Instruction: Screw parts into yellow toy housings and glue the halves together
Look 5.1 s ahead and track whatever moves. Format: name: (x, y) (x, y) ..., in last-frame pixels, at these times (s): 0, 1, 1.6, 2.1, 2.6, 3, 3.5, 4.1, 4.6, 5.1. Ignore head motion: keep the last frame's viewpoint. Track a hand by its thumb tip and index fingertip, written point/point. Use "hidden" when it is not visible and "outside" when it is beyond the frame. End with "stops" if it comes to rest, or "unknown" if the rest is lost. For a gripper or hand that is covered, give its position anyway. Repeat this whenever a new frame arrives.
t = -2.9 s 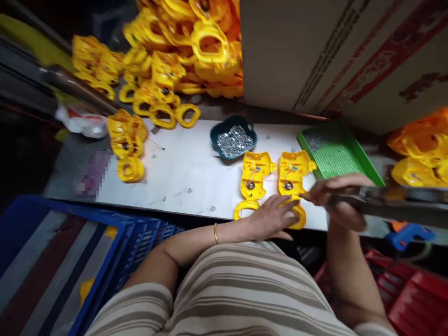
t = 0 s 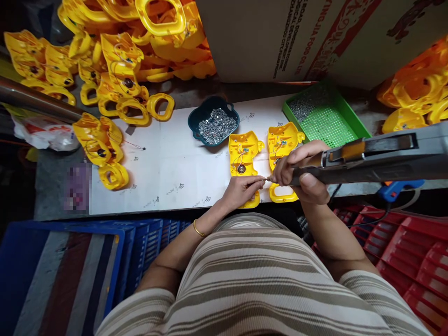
grey electric screwdriver: (371, 161) hidden hidden hidden (344, 136) (401, 164) (402, 146) (368, 154) (326, 139) (324, 139)
left hand: (264, 183)/(267, 184) (253, 185)/(243, 160) (254, 185)/(243, 160) (254, 184)/(244, 161) (253, 184)/(245, 160) (253, 183)/(243, 159) (253, 178)/(238, 156) (253, 181)/(240, 157) stops

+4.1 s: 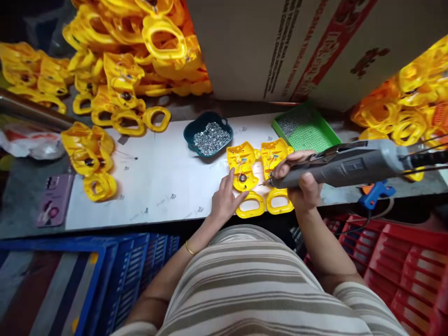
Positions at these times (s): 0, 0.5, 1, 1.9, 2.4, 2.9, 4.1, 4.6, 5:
grey electric screwdriver: (343, 166) (309, 152) (308, 153) (355, 150) (333, 159) (360, 167) (297, 160) (288, 160) (302, 163)
yellow toy housing half: (244, 175) (245, 175) (245, 175) (245, 172) (252, 171) (252, 171) (241, 175) stops
left hand: (246, 191)/(233, 168) (248, 193)/(235, 167) (248, 192)/(236, 167) (245, 193)/(234, 170) (359, 188)/(328, 113) (295, 188)/(276, 136) (254, 194)/(233, 168) stops
right hand: (303, 175)/(293, 160) (277, 159)/(273, 155) (275, 158)/(271, 156) (302, 164)/(292, 153) unknown

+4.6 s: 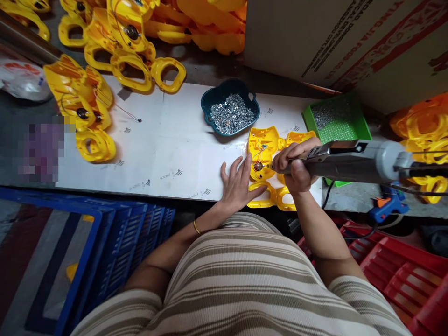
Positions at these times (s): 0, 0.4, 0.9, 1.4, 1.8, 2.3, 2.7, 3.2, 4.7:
grey electric screwdriver: (346, 161) (369, 170) (402, 182) (395, 186) (402, 191) (398, 195) (390, 193) (388, 194) (385, 193)
small silver screw: hidden hidden hidden hidden (227, 108) (267, 181) (269, 182) (270, 182) (269, 187)
left hand: (266, 186)/(251, 154) (267, 187)/(251, 154) (236, 123)/(234, 117) unknown

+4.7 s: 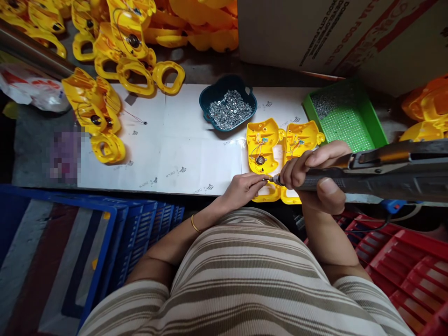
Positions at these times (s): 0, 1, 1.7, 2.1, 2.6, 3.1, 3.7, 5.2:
grey electric screwdriver: (382, 174) (362, 154) (330, 140) (315, 147) (395, 159) (436, 166) outside outside
blue hot glue gun: (393, 205) (393, 205) (393, 205) (393, 205) (393, 205) (393, 205) (393, 205) (393, 227)
yellow toy housing half: (262, 157) (261, 157) (260, 156) (259, 155) (261, 158) (262, 152) (251, 134) (249, 138)
yellow toy housing half: (298, 154) (298, 154) (298, 154) (298, 154) (298, 154) (309, 163) (285, 166) (268, 172)
left hand: (266, 182)/(271, 181) (266, 178)/(247, 149) (262, 175)/(248, 149) (258, 174)/(249, 147) (259, 175)/(249, 146) (278, 209)/(290, 193) (237, 170)/(250, 174) (261, 184)/(266, 159)
right hand: (318, 185)/(313, 167) (296, 163)/(296, 149) (276, 157)/(276, 142) (265, 165)/(270, 155) (341, 169)/(343, 139) unknown

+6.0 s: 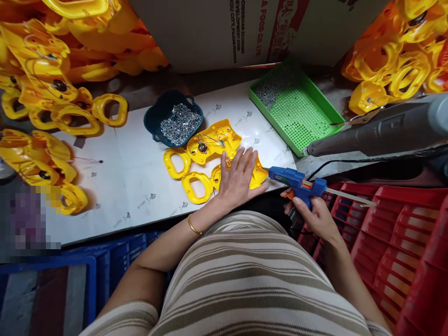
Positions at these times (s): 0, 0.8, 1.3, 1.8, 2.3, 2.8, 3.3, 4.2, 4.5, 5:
blue hot glue gun: (298, 183) (300, 181) (297, 184) (291, 160) (273, 142) (267, 140) (267, 141) (265, 140) (266, 139) (276, 160)
left hand: (266, 184)/(257, 153) (266, 184)/(258, 154) (266, 183)/(258, 153) (246, 161)/(234, 136) (242, 149)/(223, 120) (242, 148)/(223, 120) (243, 147)/(224, 121) (241, 148)/(223, 120) (241, 148)/(222, 118) (238, 146)/(220, 119)
right hand: (292, 199)/(284, 202) (293, 198)/(290, 204) (293, 200)/(290, 201) (282, 178)/(279, 177) (269, 159)/(272, 164) (265, 156)/(275, 168) (265, 157)/(268, 164) (264, 158)/(273, 166) (264, 156)/(269, 164) (277, 179)/(277, 182)

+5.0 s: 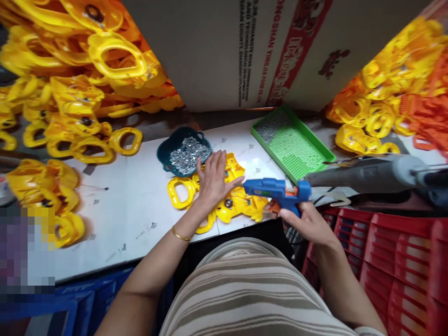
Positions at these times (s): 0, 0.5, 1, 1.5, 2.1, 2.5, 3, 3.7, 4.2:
blue hot glue gun: (279, 192) (370, 200) (344, 192) stops
yellow toy housing half: (231, 204) (231, 204) (230, 206) (229, 207) (233, 210) (231, 209) (232, 209) (230, 209) (224, 218)
left hand: (241, 176)/(226, 152) (239, 177)/(223, 153) (231, 214)/(219, 195) (232, 214)/(220, 196) (242, 206)/(242, 196) (259, 202)/(257, 203) (257, 200)/(256, 202) (259, 203)/(257, 205) (252, 211)/(251, 213)
right hand: (280, 211)/(279, 212) (372, 203)/(355, 203) unknown

